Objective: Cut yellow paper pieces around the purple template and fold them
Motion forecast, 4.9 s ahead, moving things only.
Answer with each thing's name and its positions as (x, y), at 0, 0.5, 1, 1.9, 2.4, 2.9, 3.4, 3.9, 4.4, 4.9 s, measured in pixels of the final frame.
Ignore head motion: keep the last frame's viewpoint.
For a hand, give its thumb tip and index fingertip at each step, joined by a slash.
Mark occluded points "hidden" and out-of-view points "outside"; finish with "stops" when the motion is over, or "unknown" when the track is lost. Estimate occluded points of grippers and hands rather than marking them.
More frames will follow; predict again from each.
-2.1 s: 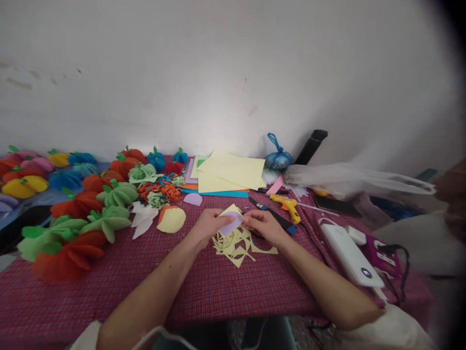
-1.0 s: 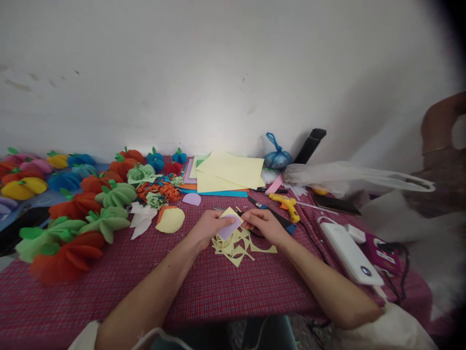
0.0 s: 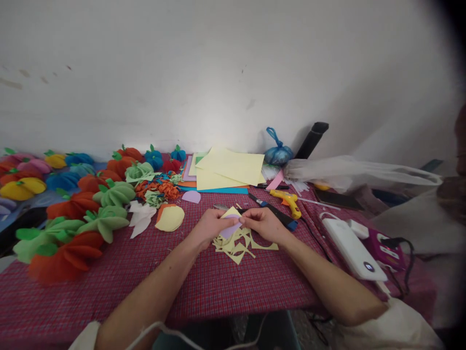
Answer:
purple paper template: (231, 227) (232, 227) (223, 214) stops
folded yellow paper piece: (232, 213) (233, 213) (221, 203) (216, 196) stops
black-handled scissors: hidden hidden (247, 220) (258, 219) (256, 225) stops
left hand: (240, 222)/(238, 223) (241, 220)/(239, 223) (230, 208)/(231, 209) (224, 202)/(225, 202) (226, 204)/(227, 204) stops
right hand: (241, 220)/(242, 227) (241, 220)/(242, 226) (261, 226)/(253, 215) (266, 231)/(246, 219) (262, 237)/(244, 225) (261, 237)/(244, 227) (261, 237)/(243, 227) (259, 236)/(243, 226) (259, 237)/(244, 227) (258, 236)/(245, 230)

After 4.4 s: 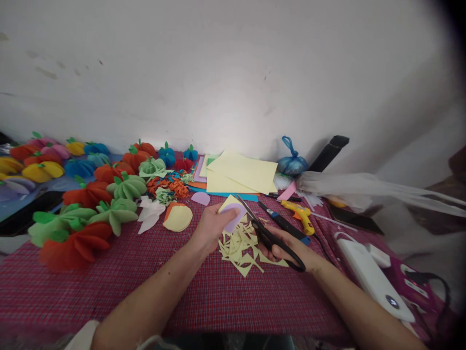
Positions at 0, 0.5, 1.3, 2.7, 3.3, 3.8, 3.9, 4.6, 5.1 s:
purple paper template: (234, 218) (234, 218) (234, 218) (237, 228) (238, 228) (238, 228) (238, 227) (238, 228) (240, 231)
folded yellow paper piece: (231, 201) (231, 201) (232, 202) (238, 212) (237, 212) (236, 212) (236, 211) (236, 212) (236, 217)
black-handled scissors: (267, 236) (268, 237) (270, 236) (275, 241) (275, 240) (275, 239) (275, 239) (275, 239) (279, 240)
left hand: (241, 211)/(241, 211) (241, 211)/(240, 211) (240, 212)/(239, 213) (247, 225)/(247, 223) (246, 224)/(246, 224) (247, 224)/(246, 222) (247, 224)/(246, 222) (247, 223)/(247, 222) (250, 229)/(250, 228)
right hand: (275, 251)/(256, 237) (274, 250)/(257, 240) (276, 249)/(262, 245) (290, 258)/(265, 247) (288, 255)/(264, 246) (285, 252)/(264, 247) (285, 252)/(265, 247) (285, 250)/(265, 247) (288, 255)/(269, 248)

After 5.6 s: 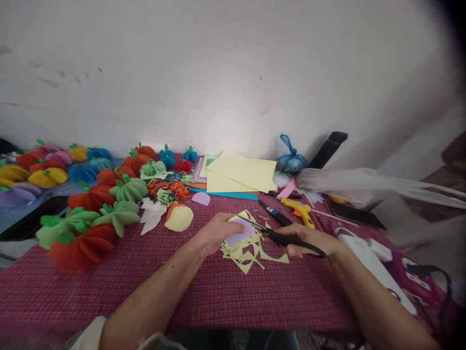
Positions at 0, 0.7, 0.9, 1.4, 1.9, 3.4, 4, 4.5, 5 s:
purple paper template: (240, 231) (240, 238) (237, 233) (239, 239) (240, 244) (238, 220) (224, 209) (227, 212) (228, 212)
folded yellow paper piece: (234, 219) (236, 225) (236, 225) (236, 226) (239, 235) (231, 204) (232, 201) (223, 199) (222, 199)
black-handled scissors: (280, 237) (285, 241) (295, 231) (255, 217) (250, 226) (260, 206) (272, 253) (256, 239) (254, 235)
left hand: (247, 231)/(249, 230) (246, 239)/(249, 238) (243, 233)/(245, 231) (245, 240)/(246, 239) (248, 247)/(250, 241) (243, 211)/(242, 212) (230, 202)/(228, 200) (234, 206)/(233, 205) (234, 206)/(233, 205)
right hand: (288, 252)/(271, 246) (296, 261)/(272, 243) (303, 245)/(287, 237) (248, 237)/(248, 214) (247, 241)/(242, 223) (245, 217)/(253, 205) (272, 270)/(262, 261) (254, 251)/(247, 243) (251, 248)/(247, 244)

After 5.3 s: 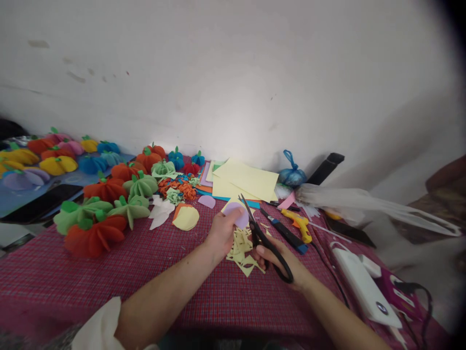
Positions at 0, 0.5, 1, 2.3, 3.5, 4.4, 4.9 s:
purple paper template: (238, 215) (238, 215) (239, 217) (246, 224) (247, 226) (249, 232) (250, 237)
folded yellow paper piece: (234, 202) (234, 201) (237, 204) (241, 210) (241, 213) (243, 218) (243, 224)
black-handled scissors: (259, 237) (260, 238) (267, 241) (274, 245) (273, 244) (286, 247) (293, 251)
left hand: (245, 210)/(243, 211) (245, 210)/(243, 211) (248, 213)/(245, 212) (256, 221)/(252, 221) (256, 223)/(253, 223) (260, 232)/(259, 230) (261, 237)/(259, 236)
right hand: (256, 249)/(254, 248) (256, 247)/(252, 245) (263, 250)/(264, 256) (273, 259)/(267, 254) (271, 256)/(274, 261) (285, 259)/(281, 259) (293, 264)/(286, 263)

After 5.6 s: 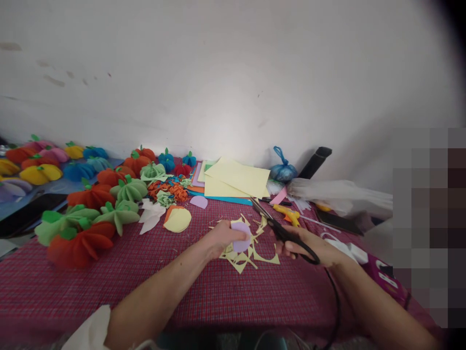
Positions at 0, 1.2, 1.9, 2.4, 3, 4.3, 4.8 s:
black-handled scissors: (282, 232) (258, 210) (276, 239) (270, 240) (269, 240) (275, 240) (278, 241)
left hand: (250, 238)/(248, 236) (251, 223)/(249, 224) (245, 219)/(243, 221) (244, 220)/(239, 222) (244, 220)/(238, 222) (247, 224)/(243, 225) (249, 227)/(242, 228)
right hand: (283, 246)/(273, 239) (249, 226)/(251, 214) (281, 249)/(267, 245) (274, 251)/(261, 250) (274, 250)/(262, 250) (279, 253)/(273, 254) (281, 252)/(265, 243)

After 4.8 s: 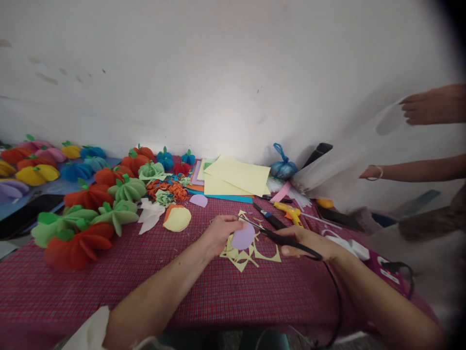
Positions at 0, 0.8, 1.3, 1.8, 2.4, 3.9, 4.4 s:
purple paper template: (244, 236) (244, 239) (235, 225) (233, 213) (236, 211) (253, 208) (247, 213)
folded yellow paper piece: (241, 222) hidden hidden hidden (231, 210) (230, 203) (222, 192)
black-handled scissors: (280, 239) (284, 239) (267, 228) (248, 222) (252, 233) stops
left hand: (250, 226)/(243, 227) (251, 229)/(247, 229) (239, 214)/(237, 215) (230, 204)/(231, 205) (236, 208)/(233, 207) (228, 205)/(224, 204) (224, 204)/(217, 201)
right hand: (282, 251)/(266, 242) (284, 255)/(268, 243) (265, 235)/(266, 223) (245, 223)/(247, 210) (243, 216)/(242, 211) (256, 207)/(255, 210) (250, 212)/(249, 209)

